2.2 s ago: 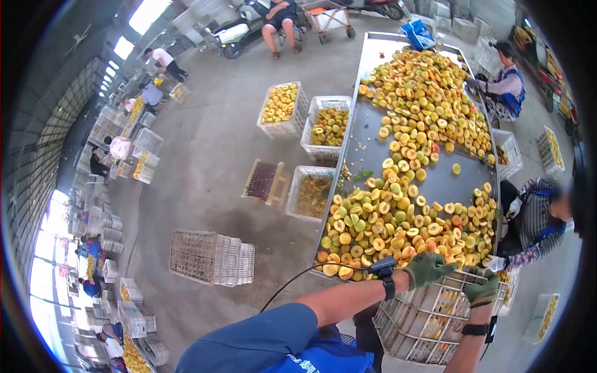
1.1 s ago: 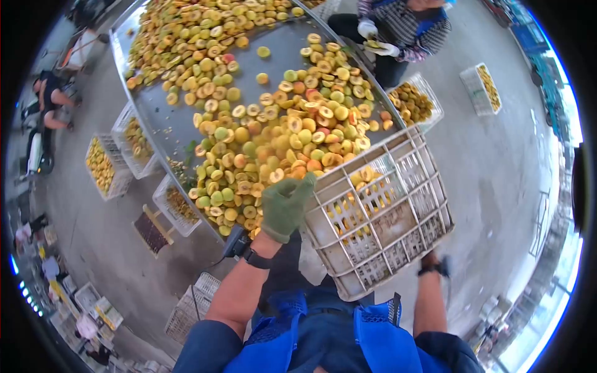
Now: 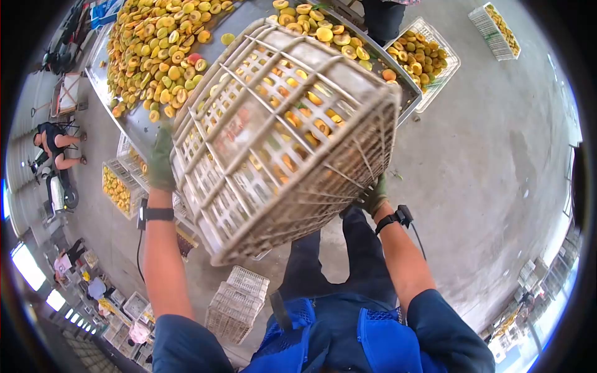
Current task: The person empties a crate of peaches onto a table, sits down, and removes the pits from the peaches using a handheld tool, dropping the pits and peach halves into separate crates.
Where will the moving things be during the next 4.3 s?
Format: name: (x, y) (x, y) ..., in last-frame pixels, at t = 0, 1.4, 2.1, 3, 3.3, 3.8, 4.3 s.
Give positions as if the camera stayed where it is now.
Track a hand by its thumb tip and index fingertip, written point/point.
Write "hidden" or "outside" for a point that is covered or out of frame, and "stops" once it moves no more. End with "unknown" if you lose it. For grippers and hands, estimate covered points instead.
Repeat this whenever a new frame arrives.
white slatted crate with green marks: (280, 140) (251, 158) (424, 214) (383, 271) (403, 248) (377, 236) (355, 249)
left hand: (163, 129)/(173, 121) (119, 223)/(113, 204) (308, 300)/(318, 295) (353, 339)/(357, 336) (233, 329)/(235, 327) (241, 358)/(241, 356) (194, 335)/(199, 333)
right hand: (385, 165)/(357, 171) (387, 158)/(360, 158) (461, 264)/(448, 251) (385, 335)/(391, 326) (383, 319)/(392, 312) (342, 330)/(345, 327) (283, 316)/(281, 309)

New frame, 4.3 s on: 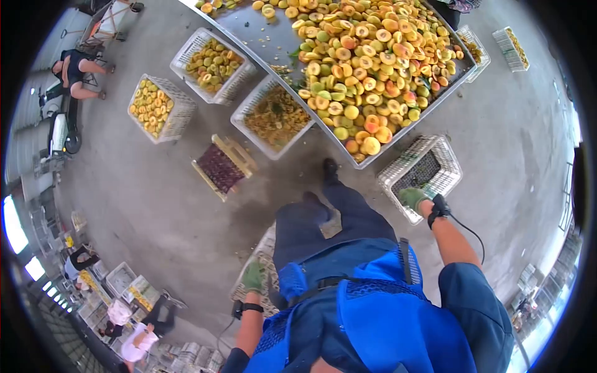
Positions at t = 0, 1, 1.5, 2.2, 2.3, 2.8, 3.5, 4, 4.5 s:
white crate of peach pits: (274, 117) (274, 117) (274, 117) (274, 117) (274, 117) (263, 130) (281, 108) stops
left hand: (261, 261)/(266, 262) (236, 147)/(241, 147) (236, 124)/(238, 127) (199, 137)/(194, 143) (212, 140)/(212, 144) (257, 119)/(256, 118) (236, 121)/(240, 118) (230, 118)/(236, 111) (288, 96)/(300, 91)
right hand: (403, 201)/(398, 196) (339, 197)/(339, 195) (320, 186)/(320, 189) (214, 158)/(205, 164) (225, 155)/(222, 158) (303, 140)/(307, 140) (303, 127)/(309, 135) (333, 152)/(336, 158) (372, 173)/(378, 182)

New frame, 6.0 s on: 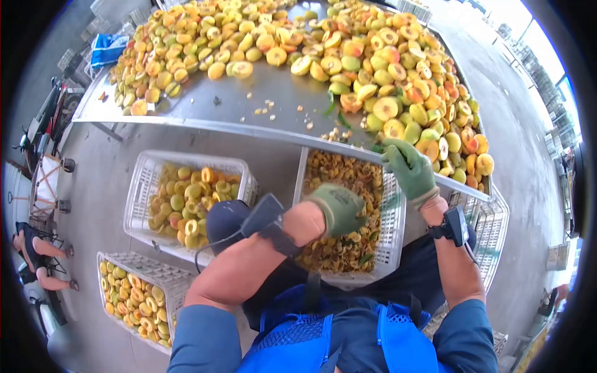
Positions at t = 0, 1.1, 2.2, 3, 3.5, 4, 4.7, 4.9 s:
white crate of peach pits: (345, 219) (357, 205) (358, 229) stops
metal pitting tool with wooden handle: (209, 217) (209, 217) (382, 168) (349, 161) (338, 171) (338, 190) (365, 181) (373, 174)
yellow peach half: hidden hidden hidden (384, 146) (374, 164) (366, 157) hidden hidden
left hand: (359, 219)/(349, 210) (283, 221)/(278, 196) (408, 173)/(404, 163) (380, 122)/(391, 130) (372, 133)/(383, 150) (367, 129)/(367, 142) (357, 99)/(341, 99) (362, 104)/(346, 101)
right hand: (391, 156)/(388, 146) (357, 227)/(361, 218) (426, 143)/(408, 148) (403, 173)/(393, 177) (381, 182)/(380, 171) (392, 205)/(394, 201) (414, 197)/(413, 199) (420, 187)/(418, 189)

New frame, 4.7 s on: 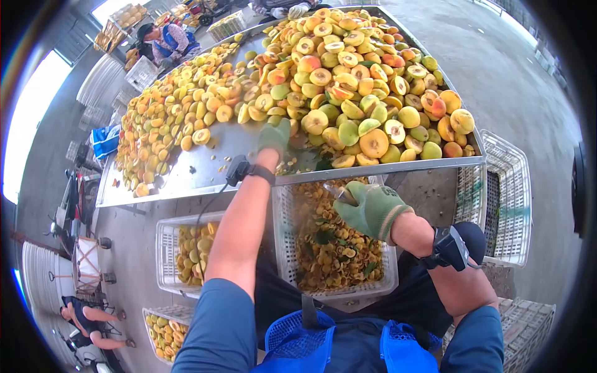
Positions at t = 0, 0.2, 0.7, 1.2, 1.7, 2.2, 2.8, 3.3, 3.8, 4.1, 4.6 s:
metal pitting tool with wooden handle: (340, 193) (346, 184) (317, 166) (314, 177) (321, 185) (322, 197) (322, 198) (324, 203) (323, 206) (322, 210) (327, 232)
orange peach half: (289, 126) (290, 125) (295, 165) (301, 171) (316, 176) (321, 183) (322, 187) (324, 192) (323, 195) (323, 196) (274, 196)
left hand: (290, 124)/(281, 129) (297, 126)/(286, 129) (287, 150)/(298, 143) (287, 153)/(309, 157) (311, 166)/(324, 166) (316, 169)/(324, 169) (319, 176)/(320, 172) (328, 196)/(326, 172) (334, 206)/(324, 186) (331, 196)/(322, 186) (249, 170)/(283, 185)
right hand: (341, 205)/(351, 205) (346, 192)/(354, 192) (313, 176)/(326, 173) (313, 186)/(324, 179) (320, 193)/(332, 181) (321, 210)/(328, 202) (316, 215)/(322, 222) (319, 221)/(328, 230) (317, 224)/(325, 239) (315, 228)/(324, 241) (325, 247)/(338, 265)

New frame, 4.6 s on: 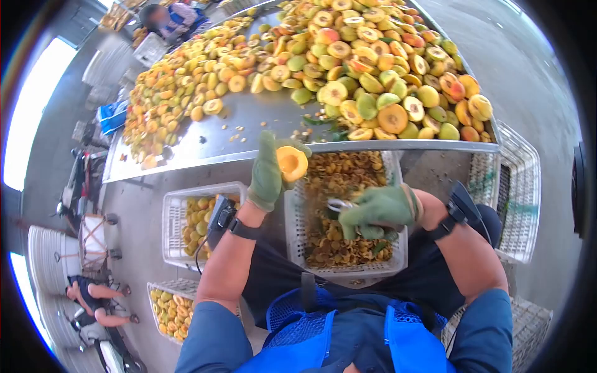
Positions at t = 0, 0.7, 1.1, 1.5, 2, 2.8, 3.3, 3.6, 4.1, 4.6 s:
metal pitting tool with wooden handle: (341, 205) (365, 194) (390, 131) (341, 139) (333, 151) (336, 163) (362, 181) (361, 183) (342, 191) (353, 213)
pale yellow peach half: (333, 92) (333, 92) (284, 96) (314, 136) (319, 148) (328, 150) (330, 150) (329, 155) (319, 163) hidden
left hand: (265, 136)/(300, 154) (334, 86)/(323, 64) (287, 87)/(290, 90) (288, 108)/(319, 109) (299, 118)/(330, 125) (312, 128)/(334, 130) (310, 135)/(328, 122) (310, 142)/(327, 125) (305, 134)/(332, 140) (214, 180)/(204, 176)
right hand: (343, 218)/(354, 239) (366, 206)/(371, 196) (381, 143)/(382, 148) (334, 150)/(339, 159) (330, 163)/(339, 156) (332, 176)/(340, 174) (345, 163)/(354, 188) (349, 161)/(358, 189) (343, 212)/(357, 223) (359, 224)/(372, 220)

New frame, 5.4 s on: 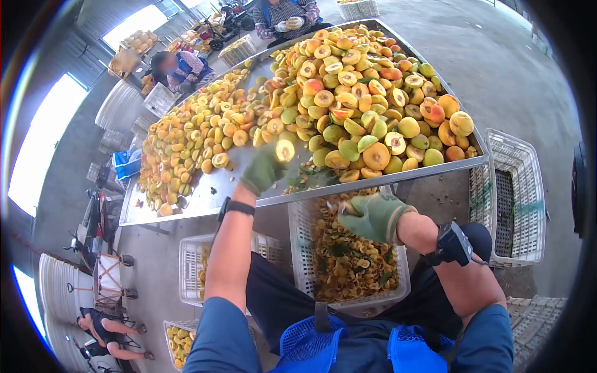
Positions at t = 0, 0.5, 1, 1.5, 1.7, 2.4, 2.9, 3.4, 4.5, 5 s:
metal pitting tool with wooden handle: (343, 208) (336, 190) (333, 196) (333, 196) (332, 199) (335, 204) (335, 209) (326, 207) (341, 256) (346, 250)
yellow-green peach half: (285, 150) (322, 183) (325, 188) (328, 188) (327, 189) (328, 190) (334, 198) (324, 201) (259, 221) hidden
left hand: (277, 146)/(286, 148) (330, 186)/(334, 173) (308, 167)/(334, 175) (320, 176)/(329, 177) (319, 179)/(326, 178) (321, 180)/(330, 177) (327, 179)/(338, 194) (311, 171)/(339, 190) (255, 201)/(262, 207) (289, 141)/(280, 132)
right hand: (343, 219)/(355, 219) (332, 200)/(345, 195) (332, 205)/(342, 194) (334, 206)/(343, 196) (330, 211)/(339, 204) (327, 215)/(336, 222) (329, 224)/(339, 235) (324, 224)/(333, 239) (336, 268)/(352, 263) (346, 259)/(355, 254)

